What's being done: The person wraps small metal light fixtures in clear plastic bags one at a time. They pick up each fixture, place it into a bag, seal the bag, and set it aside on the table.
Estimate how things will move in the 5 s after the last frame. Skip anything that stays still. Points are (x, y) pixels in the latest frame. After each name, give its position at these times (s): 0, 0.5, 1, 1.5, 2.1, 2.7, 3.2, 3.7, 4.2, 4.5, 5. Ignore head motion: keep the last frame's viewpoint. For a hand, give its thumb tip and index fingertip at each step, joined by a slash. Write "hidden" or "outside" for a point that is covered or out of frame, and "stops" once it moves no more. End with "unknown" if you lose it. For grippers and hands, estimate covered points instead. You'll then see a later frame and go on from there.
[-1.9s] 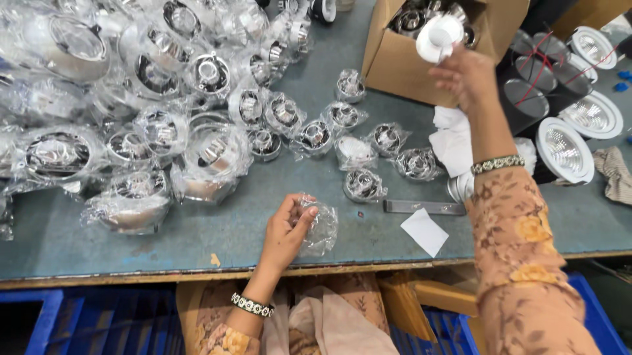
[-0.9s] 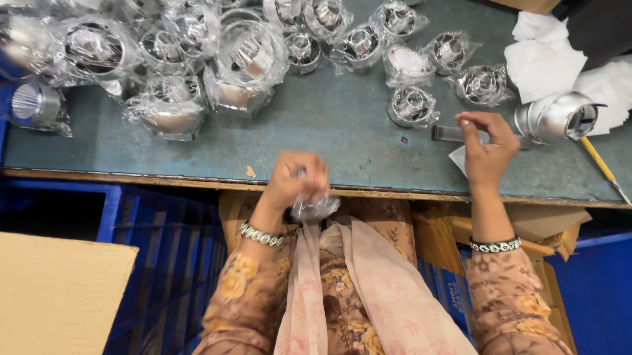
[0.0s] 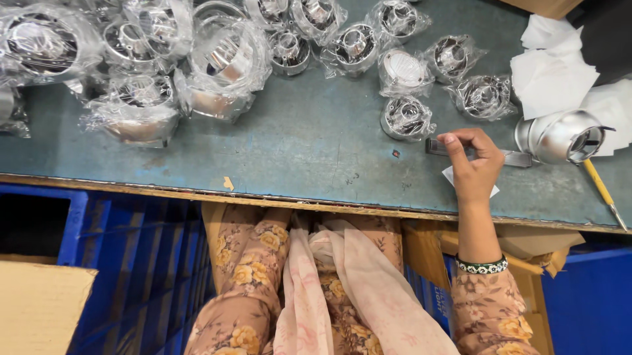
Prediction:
small chrome light fixture: (483, 98) (483, 98) (484, 104) (530, 86) (378, 180) (363, 187) (338, 189) (337, 192) (324, 199) (314, 202) (329, 189)
clear plastic bag: (483, 98) (483, 98) (478, 103) (527, 86) (363, 183) (361, 185) (329, 187) (327, 192) (309, 186) (299, 184) (305, 180)
left hand: (308, 167)/(303, 159) (297, 187)/(293, 179) (297, 217)/(298, 209) (298, 213)/(299, 208) (356, 212)/(344, 158) (348, 170)/(345, 168) (325, 163)/(336, 149) (328, 164)/(325, 161) (299, 149)/(306, 153) (294, 144)/(301, 146) (291, 145)/(297, 141)
right hand: (448, 136)/(448, 137) (458, 136)/(468, 132) (467, 118)/(483, 99) (537, 100)/(550, 97) (403, 158)/(394, 149) (402, 158)/(405, 161) (319, 199)/(355, 134) (324, 203)/(343, 143) (298, 198)/(344, 162) (304, 194)/(336, 165) (330, 190)/(347, 140)

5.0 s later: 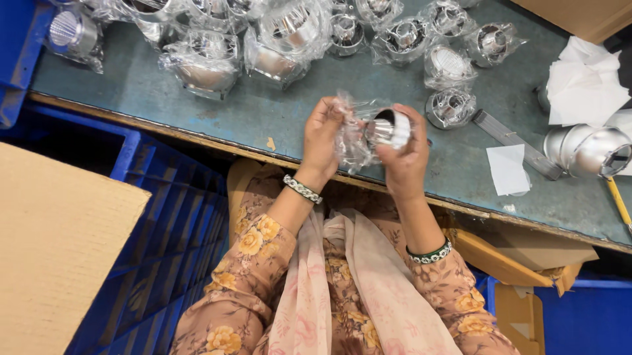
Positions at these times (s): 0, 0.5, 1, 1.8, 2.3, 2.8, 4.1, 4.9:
small chrome light fixture: (388, 130) (384, 128) (372, 134) (414, 112) outside hidden hidden hidden
clear plastic bag: (355, 133) (345, 129) (339, 129) (368, 164) (366, 164) (360, 130) (378, 178) (372, 166)
small chrome light fixture: (450, 107) (450, 107) (450, 107) (450, 107) (450, 107) (450, 107) (399, 136) (391, 117)
clear plastic bag: (451, 107) (451, 107) (451, 107) (451, 107) (451, 107) (451, 107) (401, 132) (393, 113)
left hand: (339, 106)/(344, 105) (331, 107)/(336, 95) (323, 104)/(327, 92) (353, 131)/(352, 135) (356, 129)/(355, 134) (344, 107)/(335, 108) (388, 144)/(392, 119) (387, 124)/(378, 114)
right hand: (378, 144)/(396, 104) (392, 138)/(418, 98) (383, 145)/(384, 136) (433, 115)/(433, 114) outside (436, 108)/(471, 67) (391, 144)/(399, 128) (385, 116)/(388, 114)

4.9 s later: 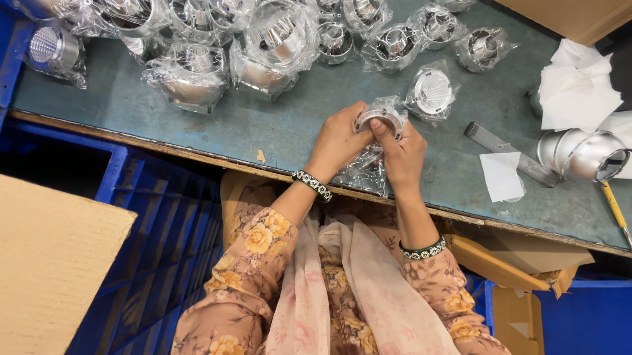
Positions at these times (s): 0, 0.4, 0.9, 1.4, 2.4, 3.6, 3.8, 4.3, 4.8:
clear plastic bag: (363, 170) (354, 180) (356, 168) (361, 163) (360, 140) (342, 160) (343, 161) (342, 162) (343, 153)
small chrome light fixture: (381, 120) (388, 124) (376, 121) (380, 112) (375, 86) (382, 121) (382, 119) (383, 118) (371, 114)
clear plastic bag: (383, 116) (388, 120) (375, 117) (380, 108) (376, 83) (383, 117) (382, 115) (383, 114) (371, 112)
left hand: (376, 128)/(367, 118) (383, 152)/(378, 104) (377, 125)/(369, 99) (372, 114)/(363, 103) (369, 89)/(358, 86) (370, 121)/(368, 92) (369, 121)/(366, 92) (371, 130)/(368, 91) (340, 119)/(357, 104)
right hand: (374, 120)/(378, 118) (389, 121)/(386, 110) (386, 135)/(378, 114) (373, 113)/(379, 107) (369, 85)/(373, 88) (383, 123)/(378, 108) (380, 122)/(378, 107) (380, 119)/(379, 106) (379, 129)/(385, 105)

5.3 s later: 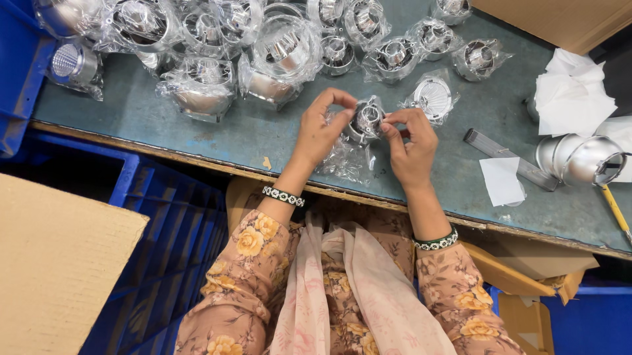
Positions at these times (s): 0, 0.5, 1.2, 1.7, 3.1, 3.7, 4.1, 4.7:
clear plastic bag: (346, 158) (339, 165) (344, 176) (348, 176) (338, 168) (334, 153) stops
small chrome light fixture: (367, 119) (368, 119) (371, 135) (373, 135) (374, 130) (366, 127) (364, 123) (363, 117)
clear plastic bag: (367, 119) (371, 122) (371, 135) (373, 133) (374, 128) (369, 129) (371, 129) (358, 125)
left hand: (351, 115)/(351, 102) (370, 132)/(369, 89) (376, 164)/(377, 102) (378, 163)/(376, 97) (364, 129)/(360, 120) (339, 99)/(334, 101) (339, 97)/(333, 99) (342, 101)/(336, 102)
right hand: (383, 121)/(389, 120) (413, 113)/(413, 114) (380, 120)/(390, 128) (391, 118)/(398, 127) (394, 118)/(410, 109) (389, 137)/(395, 136) (401, 147)/(406, 145) (378, 122)/(382, 110)

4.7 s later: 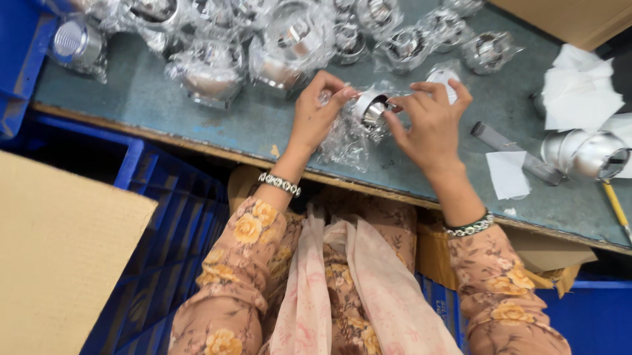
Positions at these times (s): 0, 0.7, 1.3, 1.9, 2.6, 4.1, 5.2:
clear plastic bag: (343, 143) (336, 156) (349, 149) (366, 151) (490, 233) hidden hidden
small chrome light fixture: (371, 108) (399, 49) outside hidden hidden hidden hidden
clear plastic bag: (365, 116) (365, 118) (379, 133) (367, 135) (490, 233) hidden hidden
plastic-wrapped small light fixture: (443, 83) (443, 83) (443, 83) (443, 83) (443, 83) (443, 83) (405, 142)
left hand: (350, 90)/(343, 91) (349, 101)/(344, 100) (374, 117)/(359, 116) (355, 98)/(354, 104) (339, 194)/(337, 184) (322, 189)/(318, 176) (397, 148)/(394, 115)
right hand: (386, 114)/(392, 102) (399, 69)/(417, 66) outside (348, 178)/(380, 103) (488, 236)/(495, 229) (482, 273)/(480, 241) (440, 130)/(422, 124)

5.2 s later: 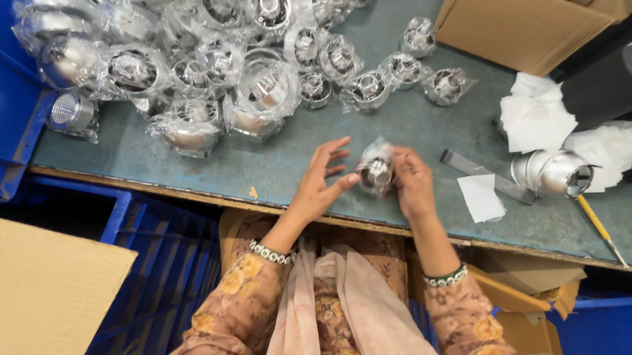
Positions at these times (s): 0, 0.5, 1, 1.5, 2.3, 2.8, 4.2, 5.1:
plastic-wrapped small light fixture: (376, 169) (375, 177) (360, 161) (355, 165) (345, 160) (349, 168) (348, 155) (359, 175)
left hand: (358, 180)/(352, 149) (366, 182)/(360, 160) (359, 183)/(352, 157) (373, 180)/(363, 141) (368, 180)/(343, 143) (370, 190)/(349, 150) (357, 165)/(355, 157) (365, 146)/(361, 147)
right hand: (401, 157)/(386, 153) (393, 157)/(391, 154) (367, 167)/(374, 158) (366, 160)/(371, 160) (371, 146)/(371, 143) (362, 159)/(366, 156) (363, 169)/(363, 156) (381, 169)/(385, 166)

